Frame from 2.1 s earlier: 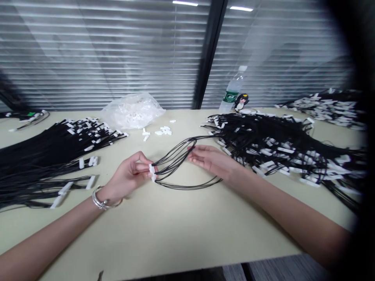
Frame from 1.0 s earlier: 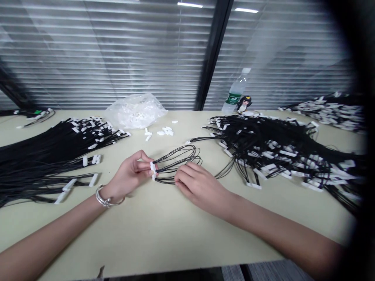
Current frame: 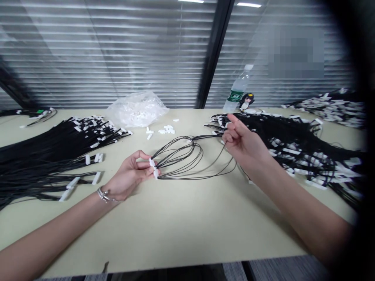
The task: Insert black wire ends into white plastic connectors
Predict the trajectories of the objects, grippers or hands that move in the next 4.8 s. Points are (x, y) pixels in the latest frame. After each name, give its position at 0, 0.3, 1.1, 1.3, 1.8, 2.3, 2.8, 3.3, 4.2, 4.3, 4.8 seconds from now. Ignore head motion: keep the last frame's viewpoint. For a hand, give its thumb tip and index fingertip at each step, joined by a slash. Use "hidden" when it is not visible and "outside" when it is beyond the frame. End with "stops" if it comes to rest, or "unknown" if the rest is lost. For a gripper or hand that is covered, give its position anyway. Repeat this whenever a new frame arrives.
looped black wire harness with white connectors: (178, 158) (180, 166) (181, 169) (182, 170) (181, 169) (183, 171) (180, 171) (181, 163) (176, 155) (177, 156) (177, 161)
left hand: (156, 170)/(150, 160) (163, 177)/(158, 168) (168, 182)/(163, 173) (168, 183)/(162, 174) (170, 184)/(163, 175) (168, 185)/(165, 175) (168, 185)/(163, 174) (161, 176)/(156, 167) (158, 170)/(150, 162) stops
right hand: (233, 123)/(231, 118) (187, 173)/(186, 176) (183, 183)/(181, 187) (183, 183)/(181, 188) (182, 186)/(183, 190) (183, 191)/(182, 192) (181, 183)/(178, 179) (198, 151)/(196, 155) (180, 182)/(179, 185) (180, 182)/(180, 185) (179, 194)/(172, 196)

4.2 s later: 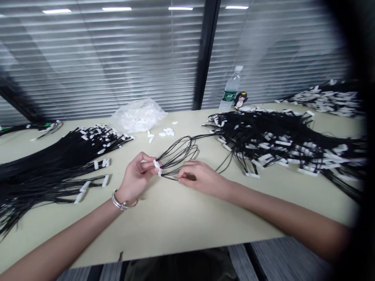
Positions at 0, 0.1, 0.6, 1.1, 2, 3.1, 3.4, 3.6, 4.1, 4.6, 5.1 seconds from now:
looped black wire harness with white connectors: (177, 155) (177, 156) (178, 159) (175, 157) (183, 161) (184, 166) (185, 167) (184, 167) (179, 158) (180, 159) (181, 166)
left hand: (162, 169)/(154, 163) (162, 170)/(154, 163) (162, 169)/(155, 163) (160, 166)/(152, 160) (164, 173)/(157, 165) (170, 180)/(163, 173) (171, 182)/(164, 174) (172, 182)/(164, 175) (164, 174)/(158, 166) (161, 169)/(155, 163) (166, 173)/(159, 167)
right hand: (182, 179)/(182, 182) (182, 179)/(183, 182) (182, 188)/(175, 191) (184, 175)/(181, 175) (220, 131)/(220, 130) (182, 181)/(181, 181) (182, 183)/(182, 184) (182, 183)/(181, 183) (185, 183)/(170, 183) (245, 106)/(237, 104) (201, 146)/(197, 144)

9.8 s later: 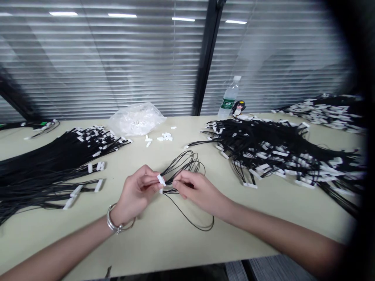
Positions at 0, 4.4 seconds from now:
left hand: (164, 184)/(157, 180) (157, 248)/(183, 232)
right hand: (176, 184)/(177, 187) (185, 194)/(174, 177)

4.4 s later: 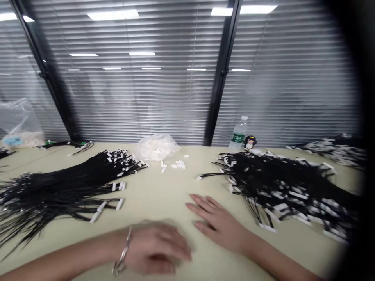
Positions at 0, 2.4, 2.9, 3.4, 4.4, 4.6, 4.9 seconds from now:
black wire bundle with white connectors: hidden hidden hidden hidden (186, 127) (188, 130) (175, 197)

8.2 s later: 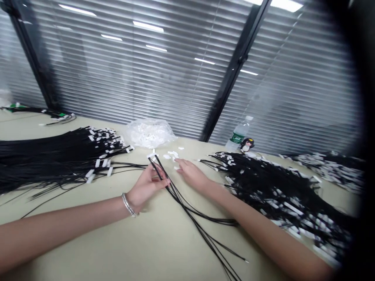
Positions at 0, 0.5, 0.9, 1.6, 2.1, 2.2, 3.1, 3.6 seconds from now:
black wire bundle with white connectors: (179, 200) (182, 203) (189, 204) (161, 205) (146, 206) (154, 210) (157, 226) (169, 234)
small white plastic connector: (176, 167) (170, 156) (174, 161) (207, 150) (222, 141) (221, 142) (172, 181) (168, 198)
left hand: (171, 179)/(166, 173) (175, 188)/(176, 185) (165, 170)/(169, 173) (159, 167)/(158, 170) (173, 181)/(176, 186) (178, 192)/(181, 199) (167, 179)/(171, 180) (165, 203)/(169, 201)
right hand: (178, 169)/(176, 165) (171, 158)/(167, 164) (170, 165)/(170, 169) (210, 153)/(206, 155) (223, 144)/(225, 143) (222, 145)/(223, 143) (178, 180)/(174, 179) (168, 187)/(170, 195)

